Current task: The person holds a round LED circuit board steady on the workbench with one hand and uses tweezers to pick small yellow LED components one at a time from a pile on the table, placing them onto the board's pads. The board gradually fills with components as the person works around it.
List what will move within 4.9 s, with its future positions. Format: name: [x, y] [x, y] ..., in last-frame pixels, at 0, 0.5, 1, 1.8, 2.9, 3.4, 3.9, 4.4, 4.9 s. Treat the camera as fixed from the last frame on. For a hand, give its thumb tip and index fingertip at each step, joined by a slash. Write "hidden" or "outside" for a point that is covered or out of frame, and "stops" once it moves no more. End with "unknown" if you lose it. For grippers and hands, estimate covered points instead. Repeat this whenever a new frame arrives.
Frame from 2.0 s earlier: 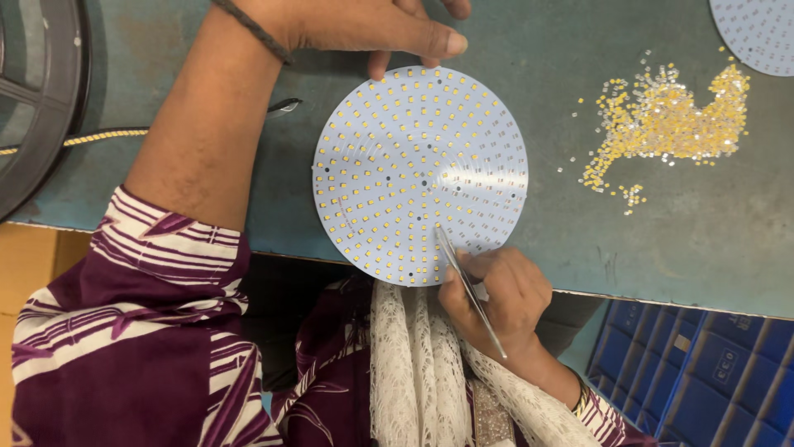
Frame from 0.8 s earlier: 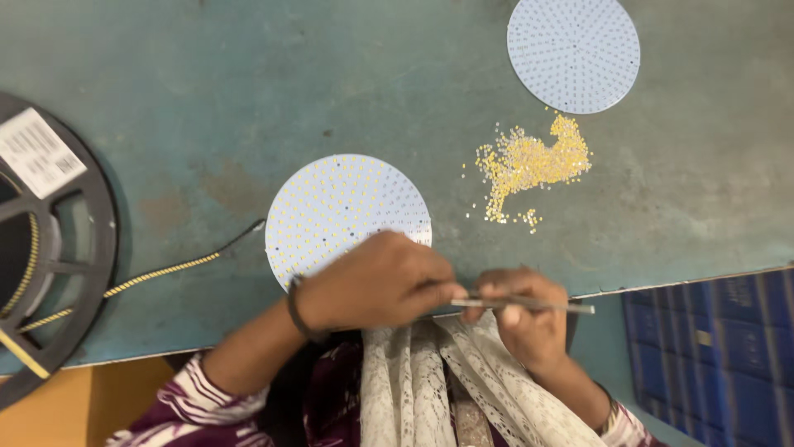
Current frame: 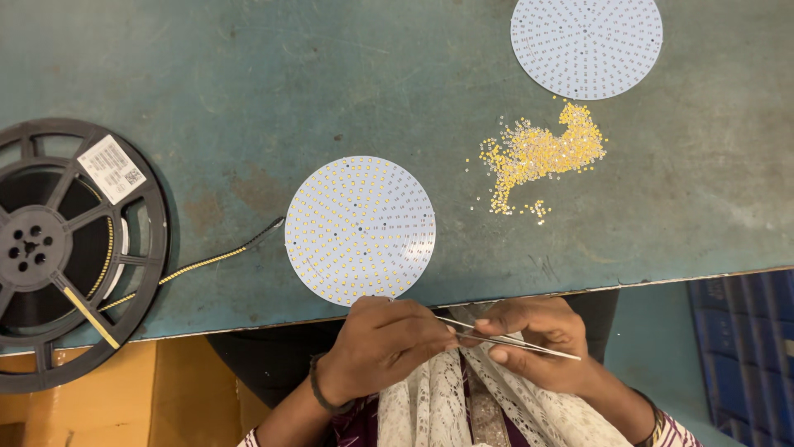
metal tweezers: [509, 340] [504, 349] [535, 292] [613, 214] [591, 336] [588, 308] [558, 319] [515, 317] [594, 294]
round circuit board with yellow LEDs: [360, 231] [360, 231] [361, 242] [419, 225] stops
left hand: [449, 345]/[444, 336] [429, 364]/[407, 351] [242, 310]/[236, 272] [337, 180]/[333, 157] [427, 167]/[426, 144] [430, 178]/[428, 153] [434, 176]/[433, 147] [440, 172]/[439, 144] [435, 180]/[431, 152]
right hand: [492, 350]/[486, 327] [498, 365]/[486, 348] [534, 298]/[506, 288] [612, 209]/[591, 191] [560, 327]/[573, 316] [556, 287]/[576, 286] [524, 302]/[542, 299] [487, 298]/[506, 298] [565, 268]/[577, 268]

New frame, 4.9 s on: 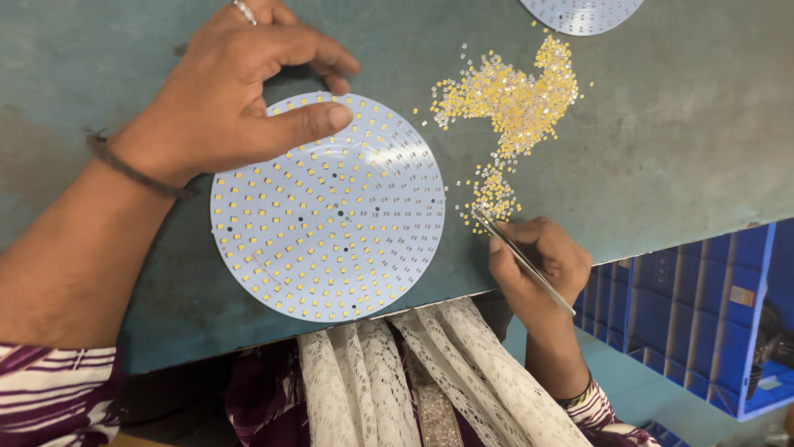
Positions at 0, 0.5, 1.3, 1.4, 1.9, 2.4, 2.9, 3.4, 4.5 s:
metal tweezers: [525, 263] [522, 247] [450, 311] [444, 310] [508, 286] [510, 277] [455, 315] [480, 310] [509, 283]
left hand: [347, 125]/[340, 76] [343, 129]/[343, 76] [360, 116]/[353, 65] [360, 116]/[353, 65] [344, 121]/[340, 72] [339, 131]/[334, 81] [352, 116]/[348, 66] [346, 119]/[337, 76] [343, 125]/[332, 81]
right hand: [496, 233]/[509, 233] [488, 216]/[501, 213] [420, 285]/[437, 284] [417, 287]/[432, 284] [475, 253]/[496, 261] [484, 246]/[502, 252] [424, 293]/[442, 294] [449, 282]/[466, 281] [483, 254]/[505, 259]

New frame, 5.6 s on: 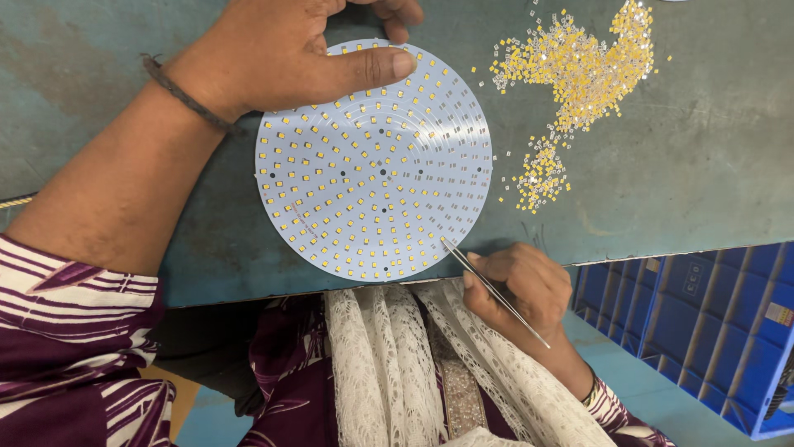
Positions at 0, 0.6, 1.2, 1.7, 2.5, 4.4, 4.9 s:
metal tweezers: [496, 293] [538, 262] [537, 262] [533, 280] [551, 276] [487, 312] [547, 278]
small yellow LED chip: hidden [493, 202] [489, 205] [483, 221] hidden hidden hidden
left hand: [407, 72]/[410, 19] [394, 80]/[388, 30] stops
right hand: [465, 269]/[482, 270] [508, 235]/[531, 238] [509, 237]/[531, 239] [499, 245]/[515, 258] [522, 244]/[542, 252] [465, 281]/[482, 285] [521, 246]/[546, 257]

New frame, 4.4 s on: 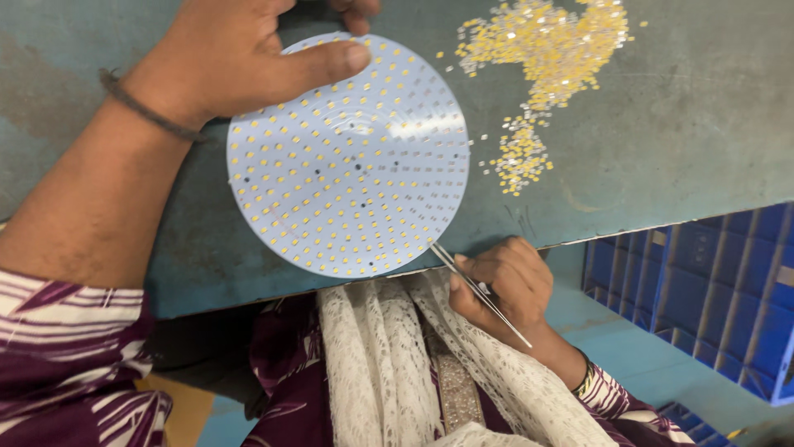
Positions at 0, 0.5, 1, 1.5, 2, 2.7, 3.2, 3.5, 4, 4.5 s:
metal tweezers: [481, 296] [539, 256] [532, 249] [500, 276] [539, 252] [538, 248] [531, 262] [509, 266] [549, 238] [545, 237]
small yellow LED chip: hidden hidden hidden hidden hidden [492, 188] [470, 215] [445, 222] hidden hidden
right hand: [457, 267]/[474, 269] [510, 226]/[536, 235] [505, 222]/[527, 224] [469, 255]/[490, 255] [503, 226]/[525, 234] [510, 221]/[533, 223] [494, 237]/[515, 241] [473, 248]/[489, 246] [519, 209]/[540, 214] [514, 213]/[535, 215]

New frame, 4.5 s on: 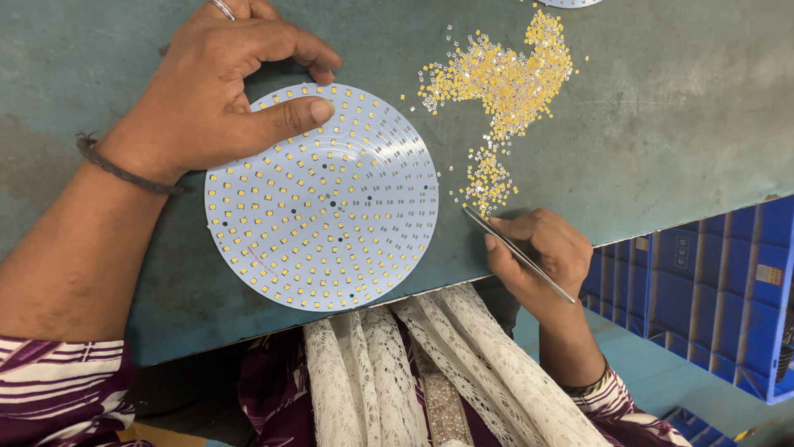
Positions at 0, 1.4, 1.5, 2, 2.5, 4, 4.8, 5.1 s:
metal tweezers: [520, 255] [529, 255] [529, 256] [520, 262] [467, 285] [521, 263] [513, 264] [510, 264]
small yellow LED chip: hidden hidden [472, 209] [459, 216] [404, 246] hidden hidden hidden
right hand: [490, 233]/[509, 234] [498, 234]/[515, 229] [497, 235]/[514, 230] [481, 242]/[500, 243] [433, 269]/[449, 266] [482, 227]/[495, 228] [475, 246]/[495, 240] [473, 246]/[493, 240]

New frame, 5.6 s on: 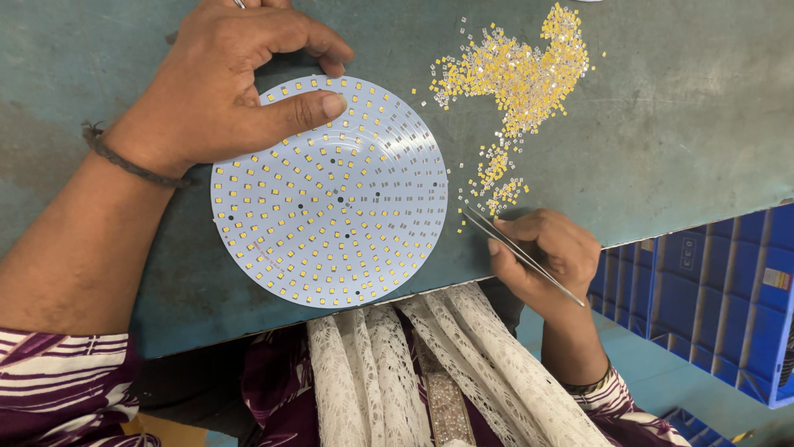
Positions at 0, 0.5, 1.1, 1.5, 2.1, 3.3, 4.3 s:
metal tweezers: [525, 257] [515, 259] [550, 250] [541, 250] [521, 237] [536, 259] [503, 262]
small yellow LED chip: [459, 230] [459, 230] [459, 230] [459, 230] [459, 230] [459, 230] [429, 233]
right hand: [488, 235]/[513, 237] [473, 253]/[490, 243] [507, 236]/[523, 231] [502, 238]/[518, 232] [481, 236]/[491, 225] [493, 251]/[512, 243] [461, 253]/[479, 246]

